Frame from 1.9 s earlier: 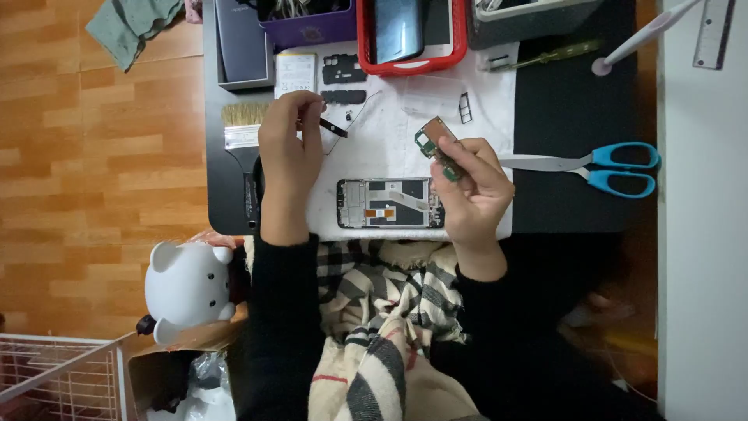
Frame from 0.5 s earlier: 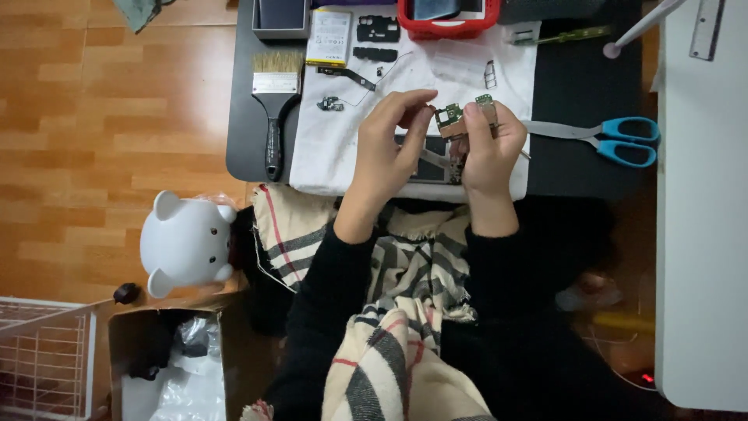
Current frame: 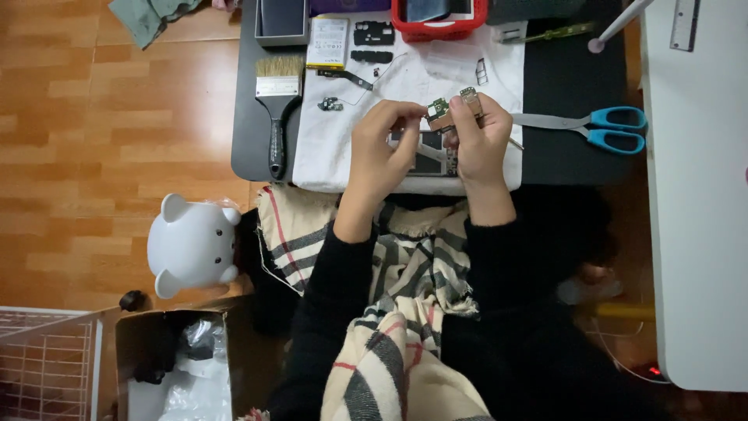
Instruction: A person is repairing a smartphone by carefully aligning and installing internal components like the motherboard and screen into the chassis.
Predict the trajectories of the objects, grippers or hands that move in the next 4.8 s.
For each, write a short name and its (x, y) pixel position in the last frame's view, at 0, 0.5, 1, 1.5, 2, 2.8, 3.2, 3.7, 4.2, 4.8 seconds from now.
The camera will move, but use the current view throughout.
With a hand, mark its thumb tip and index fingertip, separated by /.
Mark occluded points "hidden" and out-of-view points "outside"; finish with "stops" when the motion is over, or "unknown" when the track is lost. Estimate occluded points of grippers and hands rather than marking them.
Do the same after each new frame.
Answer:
green motherboard with copper foil: (451, 112) (447, 112) (461, 105) (442, 106) (437, 109) (432, 115) (431, 121) (433, 124) stops
small black rear camera module: (424, 113) (420, 110) (419, 114) (419, 118) (408, 111) (416, 111) (410, 115) hidden hidden hidden
left hand: (417, 116)/(426, 111) (418, 115)/(422, 105) (429, 150)/(430, 148) (417, 117)/(416, 116) (404, 106)/(404, 110) (404, 111)/(406, 113) (403, 116)/(413, 96) (418, 119)/(426, 117) (419, 122)/(424, 119) (426, 129)/(430, 130)
right hand: (456, 96)/(450, 121) (452, 94)/(444, 119) (471, 88)/(459, 112) (451, 93)/(442, 116) (443, 96)/(433, 117) (432, 109)/(424, 128) (430, 114)/(424, 133) (435, 115)/(432, 139) (436, 112)/(433, 137) (440, 111)/(439, 140)

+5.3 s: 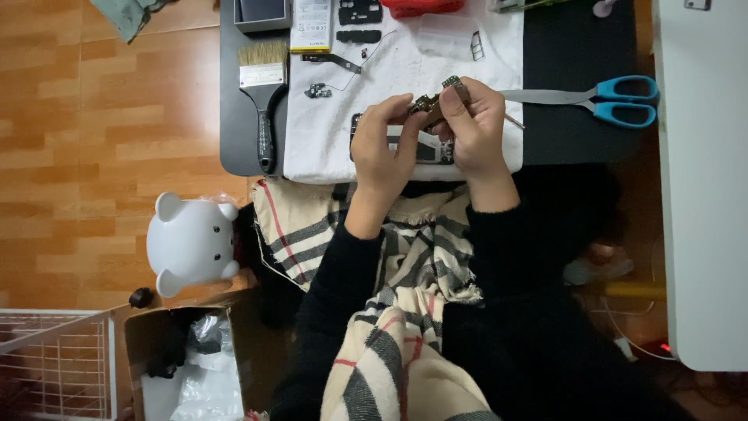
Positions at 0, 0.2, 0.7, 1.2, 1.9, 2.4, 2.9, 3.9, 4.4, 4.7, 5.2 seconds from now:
green motherboard with copper foil: (435, 103) (439, 102) (440, 101) (438, 100) (438, 101) (436, 101) (432, 104) (433, 105) (430, 98) (432, 98) (417, 114)
black flex ribbon cable: (334, 58) (334, 58) (334, 58) (334, 58) (334, 58) (334, 58) (334, 58) (334, 58) (322, 48) (315, 41) (334, 52)
tiny front camera module: (363, 53) (363, 53) (363, 53) (363, 53) (363, 53) (363, 53) (363, 53) (363, 53) (363, 53) (375, 68) (400, 98)
left hand: (420, 112)/(410, 92) (420, 115)/(417, 102) (414, 115)/(423, 103) (412, 115)/(415, 103) (410, 112)/(417, 99) (412, 112)/(415, 94) (407, 110)/(407, 87) (412, 118)/(410, 103) (349, 59)/(350, 47) (362, 63)/(367, 64) (394, 98)/(404, 94)
right hand: (445, 86)/(437, 116) (444, 87)/(442, 117) (445, 87)/(435, 111) (442, 90)/(437, 116) (441, 93)/(435, 117) (443, 92)/(433, 112) (441, 96)/(433, 119) (443, 95)/(436, 121) (443, 82)/(434, 106) (451, 81)/(432, 104) (442, 83)/(415, 122)

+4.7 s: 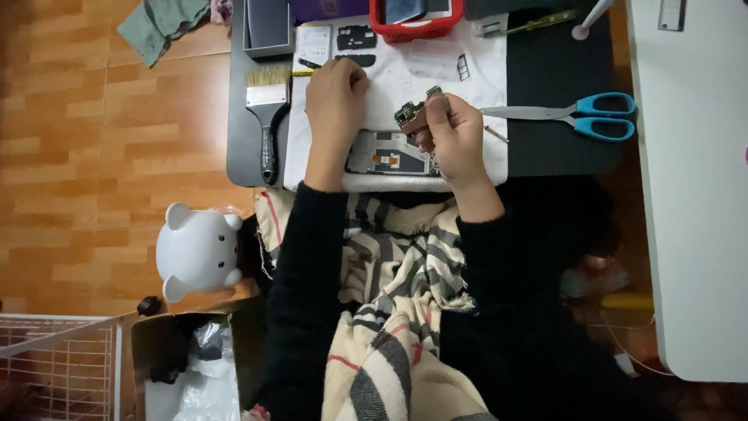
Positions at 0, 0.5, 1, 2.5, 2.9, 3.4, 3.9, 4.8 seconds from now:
green motherboard with copper foil: (418, 113) (405, 128) (402, 133) (415, 130) (407, 135) (410, 136) (411, 134) (407, 139)
black flex ribbon cable: (313, 64) (329, 73) stops
tiny front camera module: (366, 87) (385, 113) (397, 122) hidden hidden hidden hidden hidden
left hand: (358, 84)/(361, 84) (381, 113)/(389, 110) (392, 123)/(397, 116) (399, 128)/(399, 103) (382, 135)/(387, 117) (394, 142)/(393, 123) (390, 146)/(391, 126) (392, 149)/(385, 121)
right hand: (434, 98)/(419, 119) (425, 99)/(404, 136) (418, 105)/(411, 142) (436, 106)/(422, 146) (429, 109)/(418, 144) (428, 112)/(416, 147) (432, 108)/(420, 146) (429, 106)/(426, 151)

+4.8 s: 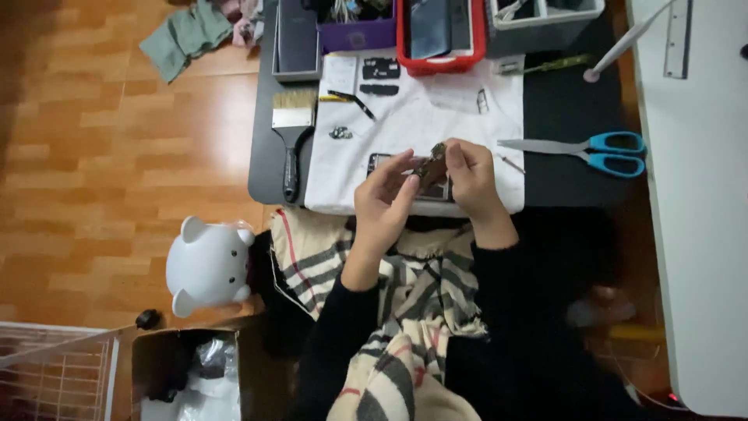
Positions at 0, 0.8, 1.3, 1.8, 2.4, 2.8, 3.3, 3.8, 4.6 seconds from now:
green motherboard with copper foil: (430, 167) (421, 169) (357, 166) (381, 175) stops
left hand: (416, 176)/(411, 149) (413, 186)/(400, 167) (353, 185)/(340, 177) (377, 189)/(369, 180) (378, 191)/(372, 184) (366, 191)/(371, 182) (367, 192)/(373, 183) (368, 190)/(372, 182) (390, 195)/(380, 172)
right hand: (453, 138)/(447, 179) (435, 143)/(421, 144) (423, 147)/(413, 147) (419, 154)/(410, 157) stops

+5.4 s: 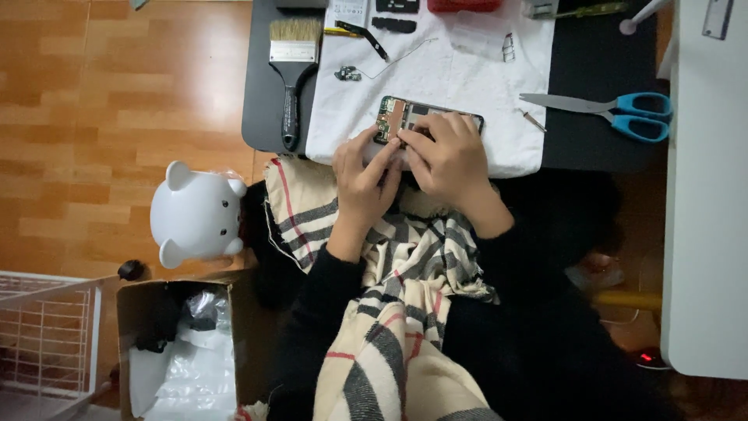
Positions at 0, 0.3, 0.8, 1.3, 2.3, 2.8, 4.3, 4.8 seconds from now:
small circuit board with antenna wire: (347, 74) (347, 74) (347, 74) (347, 74) (353, 70) (358, 126) (477, 124) (475, 134)
left hand: (399, 155)/(397, 138) (397, 157)/(396, 139) (398, 157)/(394, 140) (398, 157)/(396, 138) (351, 80)/(356, 63) (367, 130)/(356, 119) (482, 128)/(488, 126) (474, 131)/(471, 130)
right hand: (410, 143)/(403, 136) (408, 141)/(400, 136) (406, 133)/(408, 144) (419, 131)/(402, 140) (441, 147)/(422, 136) (472, 187)/(457, 176) (493, 204)/(492, 192) (519, 174)/(514, 175)

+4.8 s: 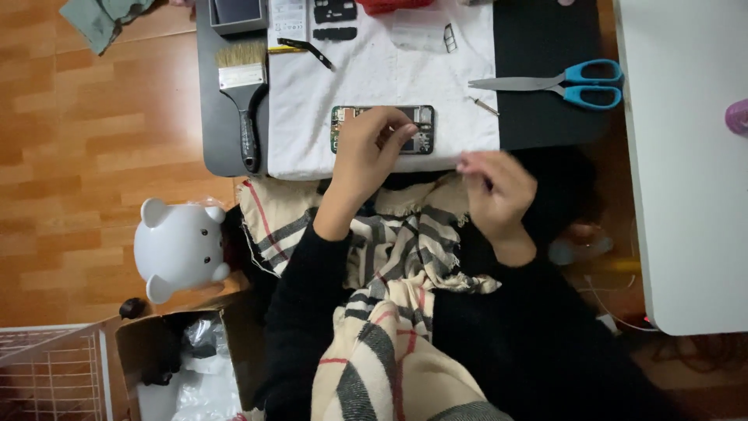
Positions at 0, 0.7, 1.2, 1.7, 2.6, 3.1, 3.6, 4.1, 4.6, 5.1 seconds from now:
left hand: (414, 124)/(410, 124) (396, 155)/(394, 147) (408, 179)/(407, 158) (410, 179)/(409, 155) (408, 176)/(410, 152) (408, 175)/(409, 151) (410, 175)/(410, 150) (406, 171)/(406, 145) (407, 162)/(409, 144) (378, 121)/(381, 124)
right hand: (462, 160)/(460, 160) (441, 119)/(439, 119) (434, 120)/(433, 126) (428, 123)/(430, 127) (418, 133)/(422, 130) (417, 133)/(423, 127) (415, 134)/(429, 125) (426, 145)/(422, 132) (423, 145)/(423, 141) (428, 144)/(423, 134)

